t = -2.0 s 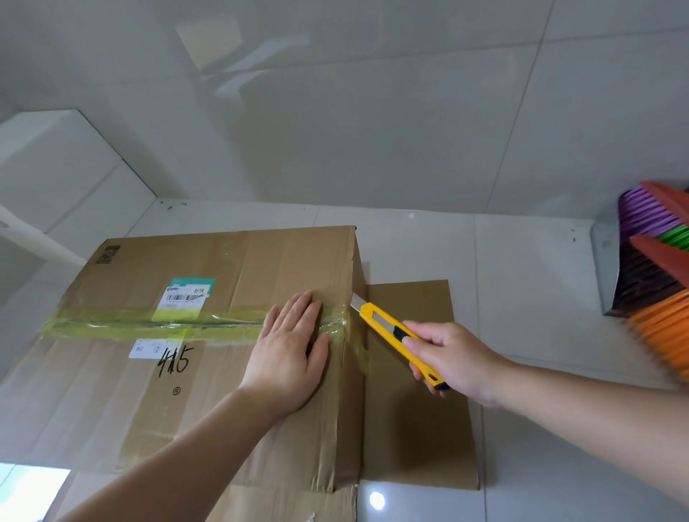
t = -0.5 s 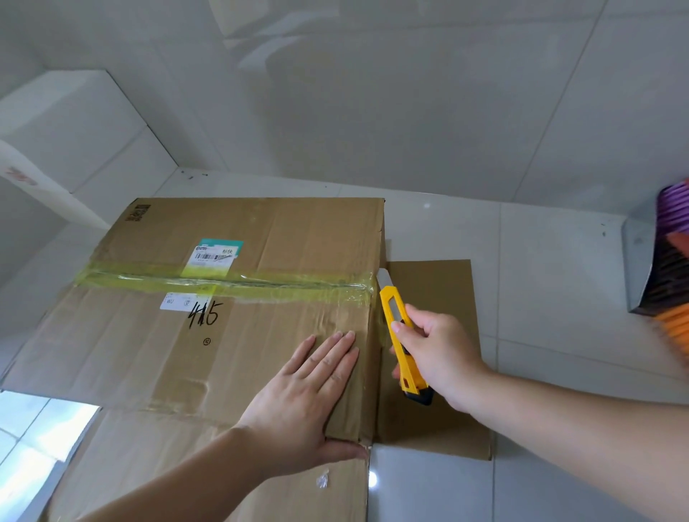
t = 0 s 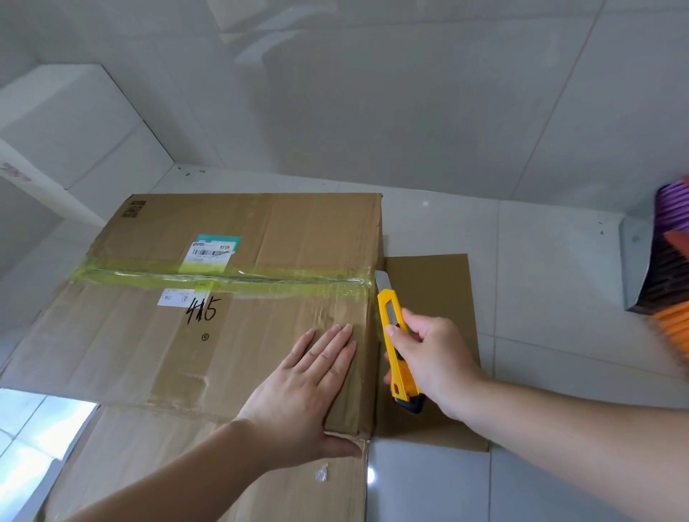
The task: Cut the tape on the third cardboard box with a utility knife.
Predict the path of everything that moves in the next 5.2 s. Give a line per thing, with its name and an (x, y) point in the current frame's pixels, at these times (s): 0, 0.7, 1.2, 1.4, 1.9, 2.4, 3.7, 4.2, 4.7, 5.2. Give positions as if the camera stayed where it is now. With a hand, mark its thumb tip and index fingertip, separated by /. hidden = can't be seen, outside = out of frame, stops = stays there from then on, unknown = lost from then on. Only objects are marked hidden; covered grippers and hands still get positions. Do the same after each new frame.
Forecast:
yellow utility knife: (396, 340) (401, 343) (403, 351) (405, 357) (438, 343) (435, 321) (401, 296) (401, 291) (404, 281) (410, 258)
left hand: (365, 451)/(346, 345) (370, 435)/(347, 337) (370, 437)/(347, 338) (370, 435)/(347, 337) (379, 348)/(346, 351) (370, 333)/(358, 345) (376, 416)/(364, 354) (374, 413)/(364, 355) (372, 407)/(367, 345) (372, 408)/(364, 353)
right hand: (388, 324)/(394, 301) (391, 324)/(395, 303) (392, 334)/(398, 308) (397, 340)/(399, 314) (430, 332)/(422, 330) (461, 338)/(427, 307) (410, 309)/(394, 278) (413, 307)/(395, 272) (421, 294)/(399, 262) (418, 268)/(409, 237)

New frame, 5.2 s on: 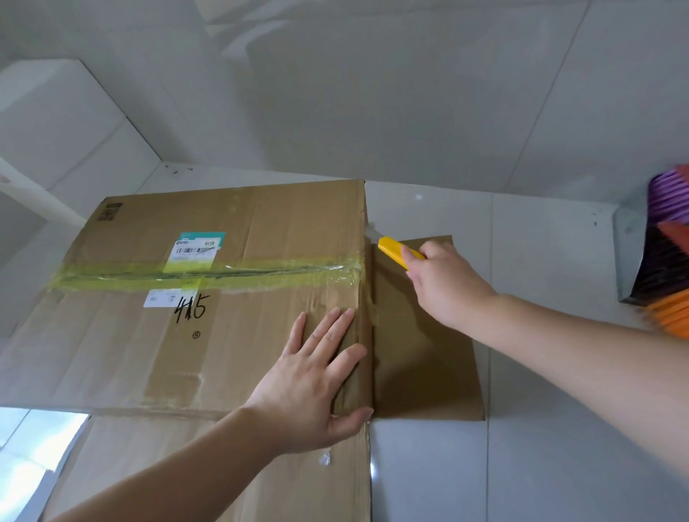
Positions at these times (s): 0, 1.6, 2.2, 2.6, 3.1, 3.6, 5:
yellow utility knife: (403, 255) (457, 359) (428, 271) (299, 244) (313, 254) (255, 257) (244, 308)
taped brown cardboard box: (207, 302) (214, 301) (207, 305) (216, 312) (228, 310) (195, 321) (210, 336)
left hand: (366, 410)/(357, 353) (88, 333)/(52, 318) (109, 320)/(92, 305) (81, 298)/(56, 281) (53, 328)/(23, 325) (48, 421)/outside (82, 306)/(54, 306)
right hand: (411, 265)/(401, 234) (463, 354)/(427, 349) (443, 287)/(439, 282) (311, 254)/(320, 260) (322, 266)/(333, 264) (277, 254)/(274, 251) (247, 314)/(268, 317)

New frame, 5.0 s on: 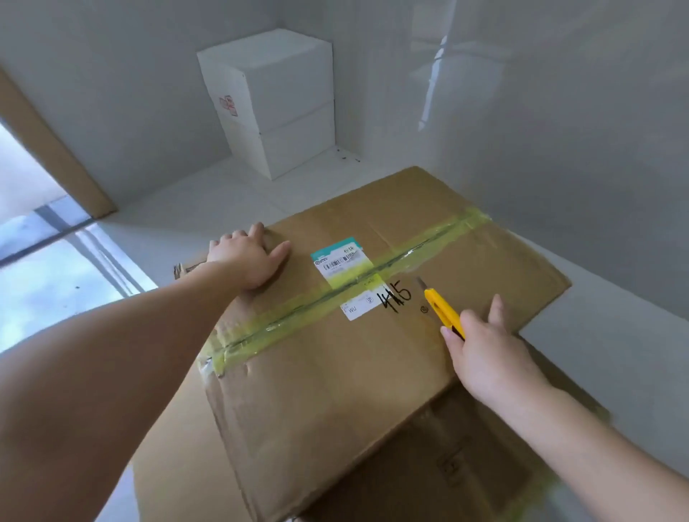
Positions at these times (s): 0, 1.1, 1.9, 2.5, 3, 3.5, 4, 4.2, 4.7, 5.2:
yellow utility knife: (446, 314) (454, 261) (519, 297) (552, 364) (539, 356) (532, 362) (531, 400) (525, 391) (517, 402) outside
taped brown cardboard box: (361, 317) (373, 298) (393, 292) (383, 285) (380, 282) (383, 281) (387, 280) (386, 282) (390, 279) (386, 284)
left hand: (287, 242)/(257, 231) (332, 357)/(290, 307) (417, 395)/(399, 397) (441, 366)/(423, 376) (444, 360)/(424, 373) (452, 355)/(430, 367) (447, 388)/(426, 391) (435, 394)/(415, 405) (447, 390)/(426, 399) (432, 356)/(413, 367)
right hand: (447, 322)/(466, 334) (453, 268)/(480, 286) (517, 304)/(542, 327) (558, 337)/(538, 344) (545, 329)/(528, 338) (532, 332)/(514, 333) (522, 372)/(509, 389) (519, 358)/(503, 368) (503, 371)/(498, 396) (466, 487)/(467, 512)

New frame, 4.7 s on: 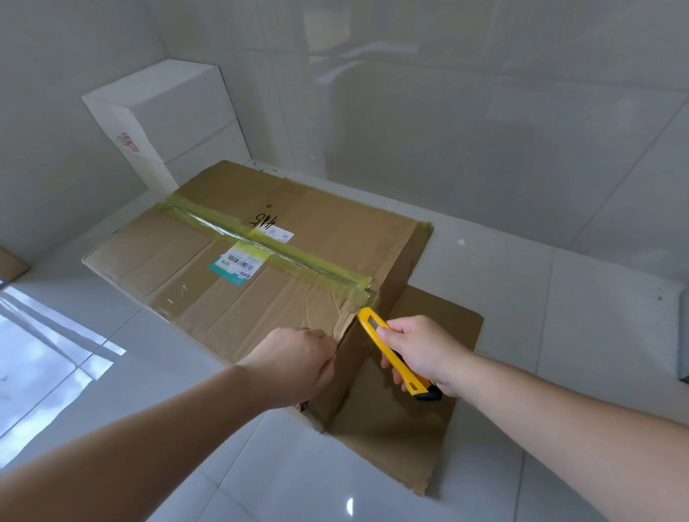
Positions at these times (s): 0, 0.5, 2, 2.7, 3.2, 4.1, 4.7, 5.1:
yellow utility knife: (392, 350) (375, 453) (365, 277) (226, 238) (199, 236) stops
taped brown cardboard box: (265, 271) (263, 276) (306, 327) (294, 298) (282, 297) stops
left hand: (332, 354)/(316, 367) (319, 329)/(301, 343) (302, 310)/(292, 312) (168, 248)/(161, 242) (165, 237)/(170, 246) (162, 236)/(176, 238) (162, 236)/(172, 235) (158, 232)/(169, 231)
right hand: (378, 327)/(376, 348) (348, 430)/(356, 451) (370, 292)/(370, 294) (231, 243)/(239, 243) (205, 236)/(212, 238) (204, 236)/(200, 236) (209, 242)/(208, 243) (212, 238)/(210, 241)

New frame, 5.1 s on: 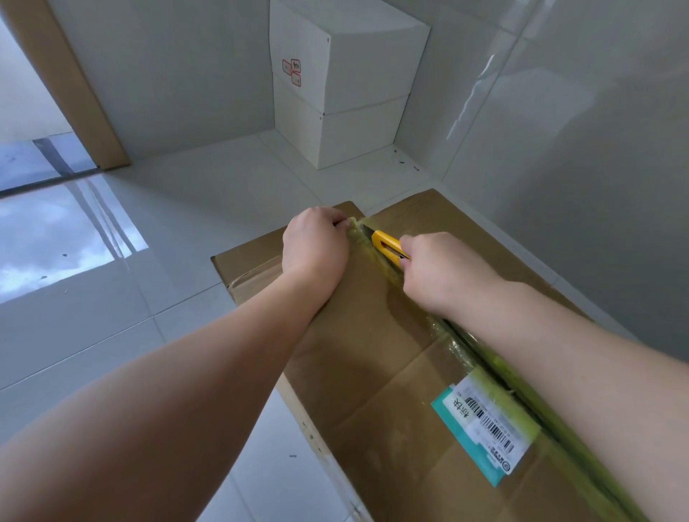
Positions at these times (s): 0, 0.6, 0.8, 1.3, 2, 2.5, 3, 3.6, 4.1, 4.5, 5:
yellow utility knife: (391, 250) (398, 260) (414, 277) (427, 289) (448, 304) (460, 314) (484, 344) (521, 384) (536, 401) (581, 448) (646, 518)
taped brown cardboard box: (482, 387) (481, 391) (481, 390) (486, 390) (488, 386) (486, 387) (485, 385) (487, 399) (487, 400) (497, 411) (494, 411)
left hand: (338, 216)/(344, 218) (337, 219)/(343, 217) (338, 219)/(344, 217) (335, 218)/(344, 217) (335, 216)/(344, 215) (337, 213)/(344, 213) (338, 212)/(345, 210) (409, 282)/(438, 275) (436, 332)/(460, 331) (467, 363)/(490, 362) (477, 384)/(500, 390)
right hand: (412, 262)/(414, 268) (421, 273)/(422, 278) (434, 287)/(438, 293) (445, 299)/(446, 303) (466, 313)/(464, 314) (481, 321)/(486, 327) (500, 351)/(504, 354) (549, 397)/(533, 384) (574, 421)/(566, 416) (623, 477)/(618, 470) outside

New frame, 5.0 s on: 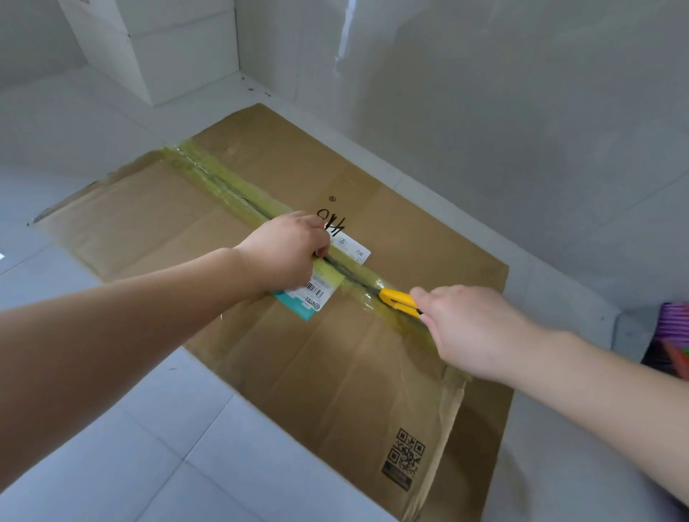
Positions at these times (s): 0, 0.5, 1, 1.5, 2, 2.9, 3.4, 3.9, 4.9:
yellow utility knife: (403, 303) (420, 315) (460, 343) (463, 346) (499, 367) (532, 385) (552, 396) (556, 309) (561, 269)
taped brown cardboard box: (312, 271) (310, 274) (310, 272) (315, 270) (317, 271) (335, 273) (336, 274) (307, 269) (405, 270)
left hand: (296, 255)/(318, 256) (342, 278)/(361, 279) (335, 279)/(352, 283) (373, 309)/(393, 311) (370, 307)/(388, 312) (412, 334)/(425, 341) (415, 336)/(428, 343) (525, 244)/(531, 256) (572, 251)/(564, 244)
right hand: (430, 316)/(425, 312) (444, 326)/(435, 321) (484, 353)/(470, 342) (492, 359)/(470, 339) (533, 385)/(519, 377) (562, 402)/(553, 397) (579, 407)/(564, 398) (557, 307)/(596, 318) (575, 278)/(569, 271)

